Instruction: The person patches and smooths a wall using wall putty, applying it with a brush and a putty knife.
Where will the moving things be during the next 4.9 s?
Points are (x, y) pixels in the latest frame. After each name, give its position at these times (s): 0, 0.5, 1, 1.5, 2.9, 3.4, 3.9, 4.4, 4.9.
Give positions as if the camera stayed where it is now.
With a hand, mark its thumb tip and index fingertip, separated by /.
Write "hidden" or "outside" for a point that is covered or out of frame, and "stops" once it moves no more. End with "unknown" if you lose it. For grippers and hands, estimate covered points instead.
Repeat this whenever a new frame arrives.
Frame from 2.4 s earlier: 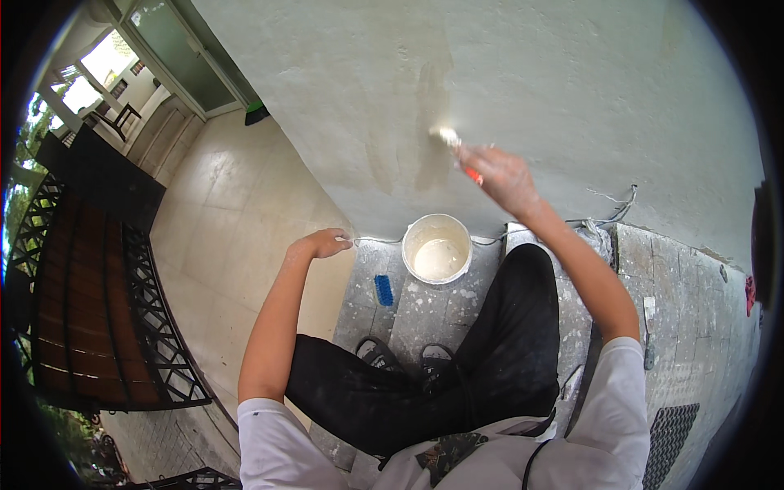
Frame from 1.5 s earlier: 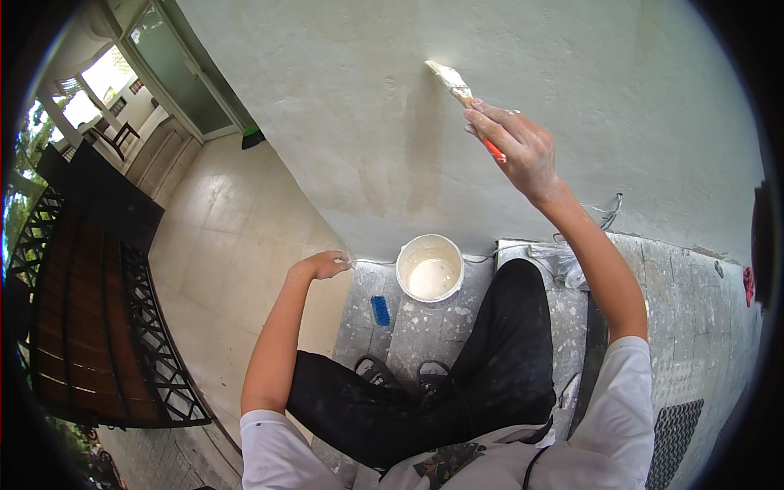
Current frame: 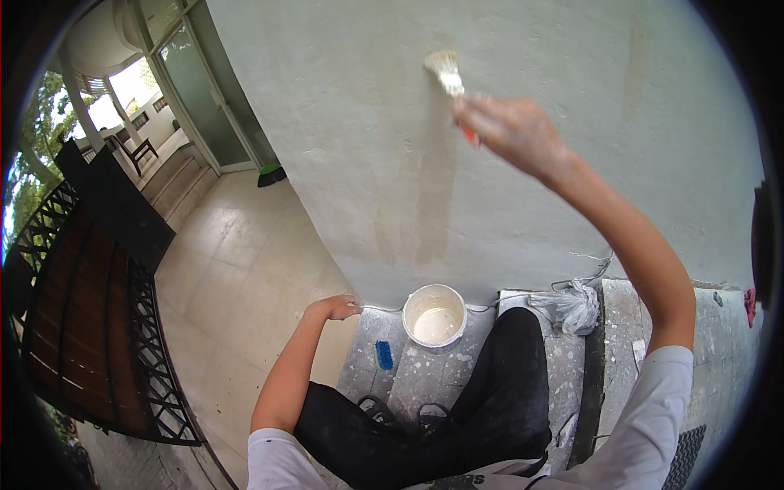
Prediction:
paintbrush with orange handle: (456, 94) (456, 242) (451, 307) (447, 346) stops
metal putty knife: (639, 353) (639, 353) (639, 353) (639, 353) (447, 283) (446, 286) (446, 277) (446, 272) (441, 279)
white bucket of putty: (434, 316) (434, 316) (434, 316) (434, 316) (436, 319) (427, 340) stops
left hand: (362, 312)/(358, 309) (360, 311)/(355, 307) (360, 312)/(354, 309) (368, 318)/(364, 311) (418, 328)/(406, 331) (404, 344)/(391, 342) (378, 331)/(372, 321) (357, 322)/(351, 317) (353, 322)/(347, 320)
right hand: (475, 126)/(467, 116) (455, 64)/(452, 58) (445, 308)/(449, 304) (569, 319)/(578, 306) (454, 304)/(458, 294) (446, 304)/(450, 300) (445, 292)/(448, 290) (450, 287)/(459, 283) (451, 297)/(461, 295)

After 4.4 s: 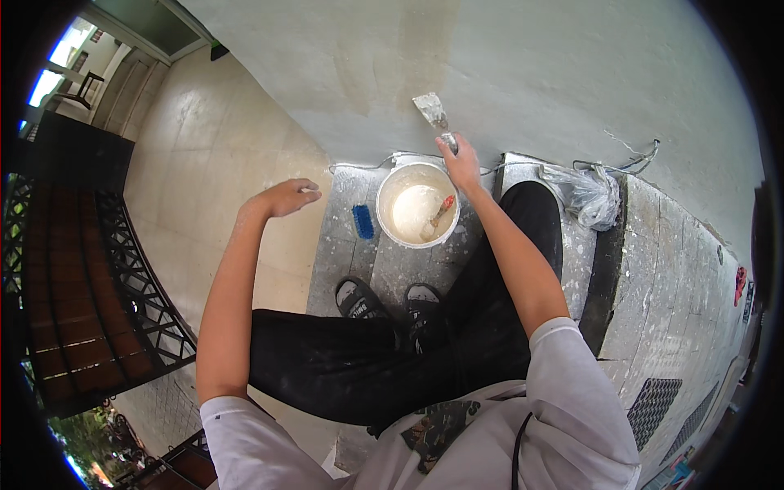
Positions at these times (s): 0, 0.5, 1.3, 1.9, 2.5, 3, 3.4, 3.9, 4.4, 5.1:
metal putty knife: (437, 121) (431, 131) (352, 102) (358, 84) (349, 86) (342, 65) (377, 145) (541, 130) (642, 133) (607, 191)
right hand: (440, 141)/(451, 136) (442, 154)/(455, 152) (366, 116)/(380, 117) (361, 109)/(371, 115) (376, 92)/(398, 91) (375, 91)/(397, 89) (415, 152)/(420, 127) (542, 146)/(559, 119) (606, 161)/(615, 162) (586, 210)/(598, 198)

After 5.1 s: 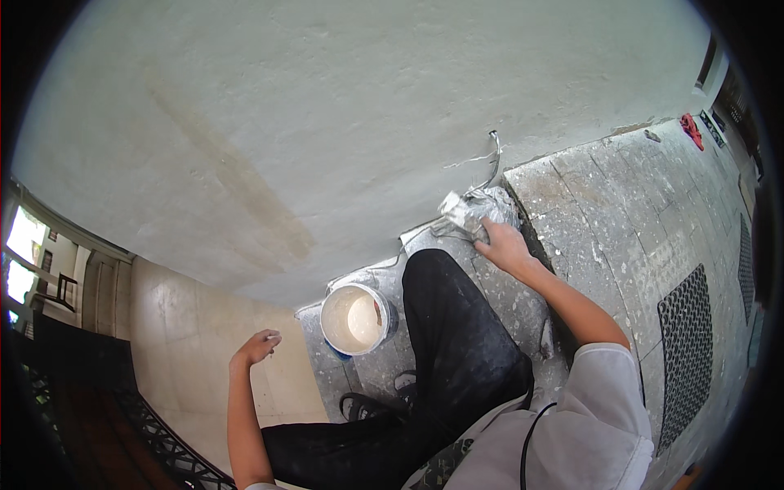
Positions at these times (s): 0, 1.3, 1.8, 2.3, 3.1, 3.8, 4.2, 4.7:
paintbrush with orange handle: (379, 313) (379, 313) (379, 313) (379, 313) (360, 308) (258, 252) (254, 261) (207, 236)
metal putty knife: (464, 217) (440, 111) (613, 194) (600, 241) stops
right hand: (478, 234)/(484, 215) (434, 143)/(452, 140) (599, 213)/(610, 207) (398, 291)/(396, 284) (372, 302)/(372, 296) (288, 257)/(274, 245) (267, 259)/(267, 249) (234, 232)/(218, 228)

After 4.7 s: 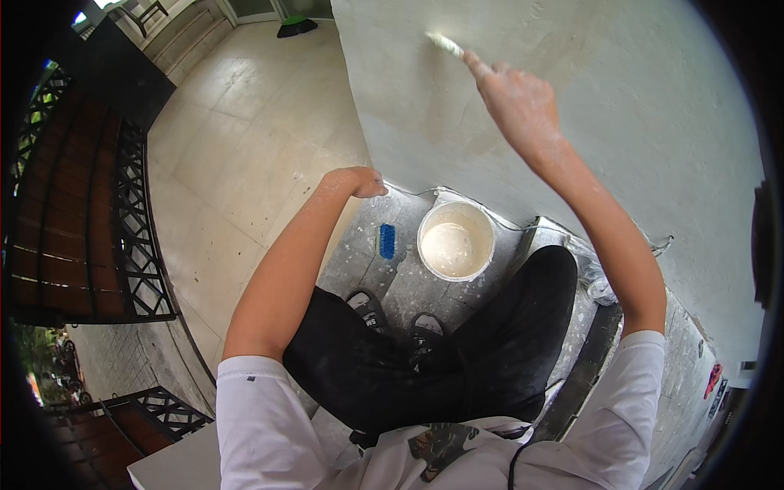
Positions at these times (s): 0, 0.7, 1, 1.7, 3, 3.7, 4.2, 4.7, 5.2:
paintbrush with orange handle: (463, 55) (464, 18) (458, 146) (500, 191) (477, 220) (551, 179) (551, 158) (638, 89) (499, 217)
right hand: (491, 83)/(475, 62) (501, 60)/(488, 39) (477, 153)/(463, 137) (509, 196)/(505, 187) (482, 221)/(479, 223) (561, 202)/(548, 189) (538, 193)/(551, 165) (620, 136)/(627, 103) (509, 231)/(505, 220)

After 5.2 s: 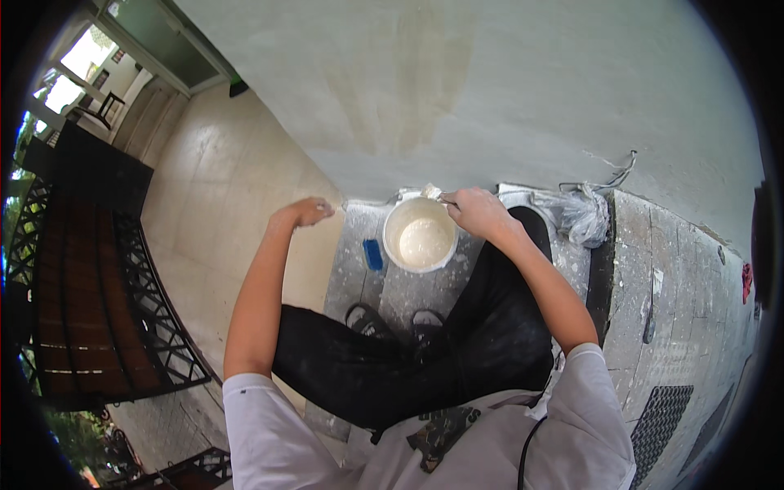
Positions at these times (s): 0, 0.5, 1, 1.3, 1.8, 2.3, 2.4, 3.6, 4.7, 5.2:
paintbrush with orange handle: (442, 198) (430, 208) (421, 215) (416, 218) (418, 260) (408, 250) (408, 248) hidden (473, 205) (507, 130)
white bucket of putty: (420, 234) (420, 234) (423, 233) (428, 233) (425, 255) (431, 257) (430, 258) (433, 256) (434, 232) (433, 239)
left hand: (335, 213)/(328, 211) (373, 236)/(359, 227) (395, 241)/(385, 233) (396, 236)/(386, 228) (392, 248)/(384, 239) (401, 249)/(393, 237) (400, 250)/(394, 237) (397, 246)/(393, 231) (402, 230)/(401, 215) (409, 236)/(406, 228)
right hand: (456, 207)/(451, 199) (435, 239)/(434, 238) (431, 236)/(429, 236) (427, 232)/(426, 232) (431, 260)/(430, 261) (421, 258)/(420, 257) (420, 257)/(419, 256) (426, 265)/(425, 261) (499, 213)/(487, 210) (531, 148)/(523, 129)

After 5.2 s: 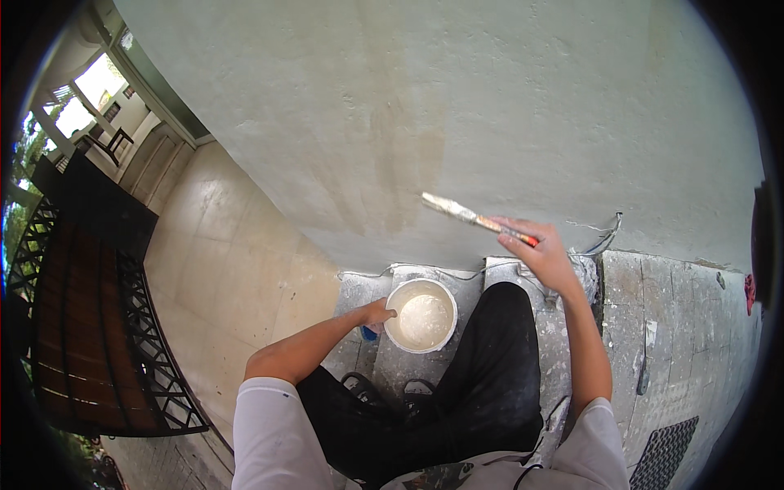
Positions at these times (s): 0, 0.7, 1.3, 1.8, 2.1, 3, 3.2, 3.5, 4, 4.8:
paintbrush with orange handle: (479, 220) (464, 175) (459, 113) (467, 161) (444, 112) (453, 147) (456, 144) (460, 157) (465, 70) (462, 83)
left hand: (397, 312)/(395, 302) (377, 300)/(371, 294) (373, 297)/(369, 290) stops
right hand: (503, 237)/(496, 217) (496, 193)/(480, 169) (498, 123)/(483, 97) (500, 168)/(477, 142) (491, 136)/(469, 108) (490, 166)/(482, 143) (488, 158)/(482, 137) (486, 161)/(483, 145) (504, 102)/(499, 76) (497, 129)/(486, 108)

